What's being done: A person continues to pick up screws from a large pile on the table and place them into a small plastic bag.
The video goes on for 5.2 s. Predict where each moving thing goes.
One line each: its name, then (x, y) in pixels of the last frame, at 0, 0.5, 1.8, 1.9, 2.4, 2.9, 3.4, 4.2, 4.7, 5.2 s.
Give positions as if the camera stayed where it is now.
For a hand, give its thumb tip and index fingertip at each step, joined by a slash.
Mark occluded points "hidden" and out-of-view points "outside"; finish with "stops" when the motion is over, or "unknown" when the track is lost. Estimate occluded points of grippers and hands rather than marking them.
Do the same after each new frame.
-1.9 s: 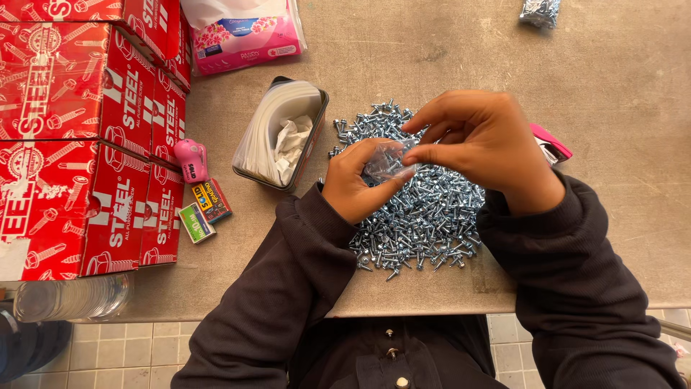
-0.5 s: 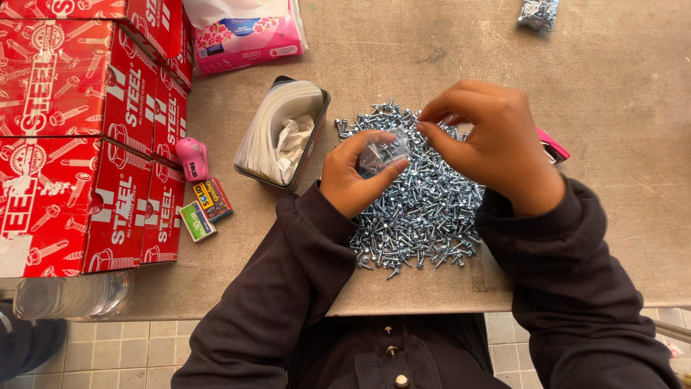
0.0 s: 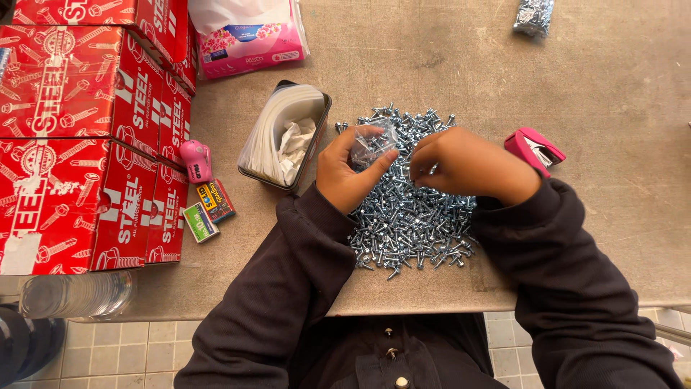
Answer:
small clear plastic bag of screws: (373, 145) (383, 153) (379, 151) (385, 156) (376, 149) (365, 140) (373, 145) (391, 161) (392, 164) (382, 157)
left hand: (395, 156)/(380, 137) (405, 164)/(393, 142) (402, 161)/(388, 139) (407, 162)/(394, 142) (400, 160)/(386, 140) (389, 149)/(374, 131) (400, 158)/(381, 135) (411, 177)/(401, 146) (414, 179)/(406, 149) (402, 163)/(398, 137)
right hand: (414, 184)/(417, 179) (427, 150)/(427, 134) (430, 169)/(434, 157) (426, 168)/(433, 154) (429, 164)/(417, 145) (407, 192)/(406, 186) (417, 186)/(411, 178) (439, 177)/(426, 160) (418, 158)/(417, 152) (425, 201)/(428, 191)

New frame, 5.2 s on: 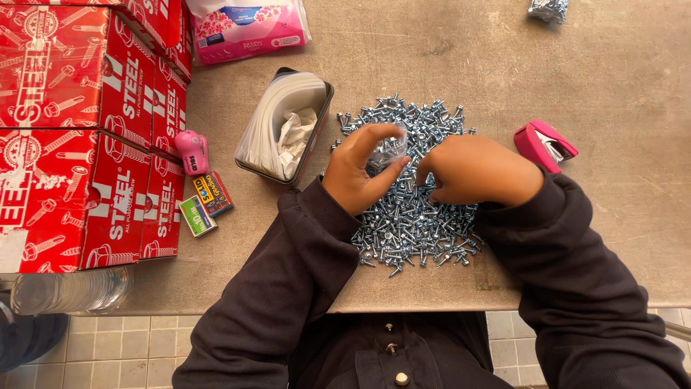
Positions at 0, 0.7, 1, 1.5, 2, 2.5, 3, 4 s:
small clear plastic bag of screws: (385, 150) (415, 162) (409, 164) (405, 161) (407, 159) (409, 164) (406, 158) (431, 183)
left hand: (406, 157)/(403, 130) (403, 168)/(401, 173) (401, 168)/(408, 170) (386, 166)/(396, 163) (386, 164)/(406, 161) (391, 171)/(404, 168) (388, 166)/(403, 165) (416, 201)/(411, 202)
right hand: (430, 197)/(433, 186) (445, 153)/(441, 148) (415, 158)/(410, 149) (425, 192)/(418, 179) (424, 193)/(425, 181) (421, 178)/(424, 172) (412, 152)/(407, 139) (448, 183)/(451, 190)

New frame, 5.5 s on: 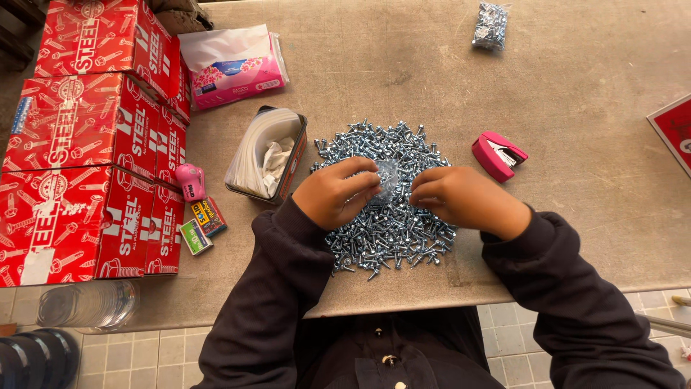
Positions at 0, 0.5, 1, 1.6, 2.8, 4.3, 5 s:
left hand: (377, 188)/(382, 184) (372, 198)/(376, 195) stops
right hand: (416, 205)/(414, 205) (422, 186)/(412, 189) (409, 180)/(406, 178) (403, 181)/(396, 174) (400, 182)/(400, 176) (413, 207)/(399, 189) (403, 175)/(409, 167)

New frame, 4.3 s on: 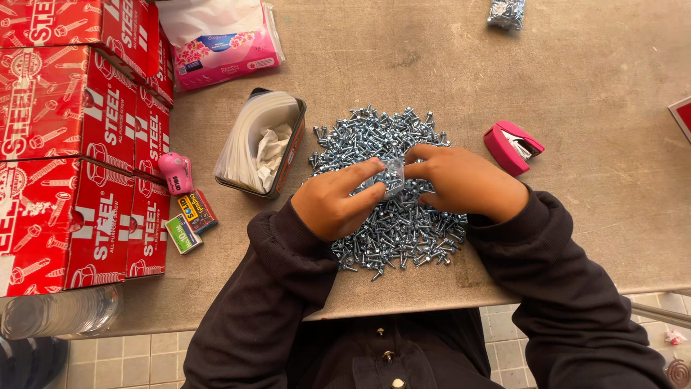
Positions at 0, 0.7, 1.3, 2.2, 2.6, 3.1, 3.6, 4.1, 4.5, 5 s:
right hand: (422, 200)/(407, 181) (416, 168)/(423, 158) (421, 182)/(409, 149) (421, 163)/(423, 147) (413, 161)/(415, 152) (413, 184)/(414, 184) (421, 174)/(420, 168) (415, 181)/(419, 174) (418, 168)/(419, 164) (416, 153)/(417, 141)

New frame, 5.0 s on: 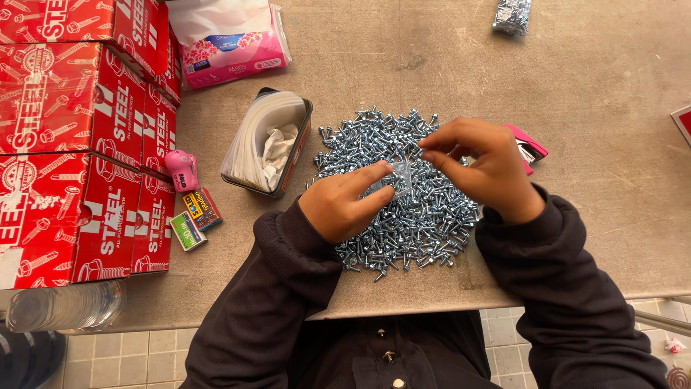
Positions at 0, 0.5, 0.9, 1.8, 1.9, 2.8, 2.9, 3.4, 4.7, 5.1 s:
right hand: (422, 155)/(423, 142) (420, 190)/(413, 185) (423, 185)/(420, 172) (416, 180)/(415, 188) (420, 178)/(412, 190) (429, 179)/(428, 176) (432, 173)/(429, 172) (430, 168)/(427, 166) (428, 190)/(418, 184) (403, 179)/(395, 169)

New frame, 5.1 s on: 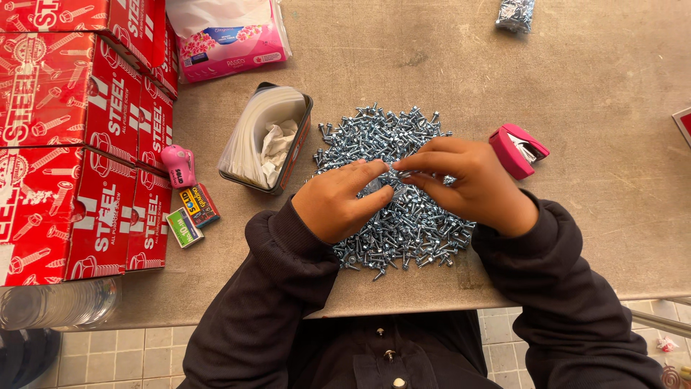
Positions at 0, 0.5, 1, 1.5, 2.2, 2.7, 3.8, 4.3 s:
right hand: (405, 177)/(397, 167) (414, 220)/(409, 182) (426, 183)/(419, 174) (428, 178)/(425, 157) (430, 168)/(422, 152) (424, 176)/(421, 178) (410, 185)/(413, 182) (419, 193)/(425, 181)

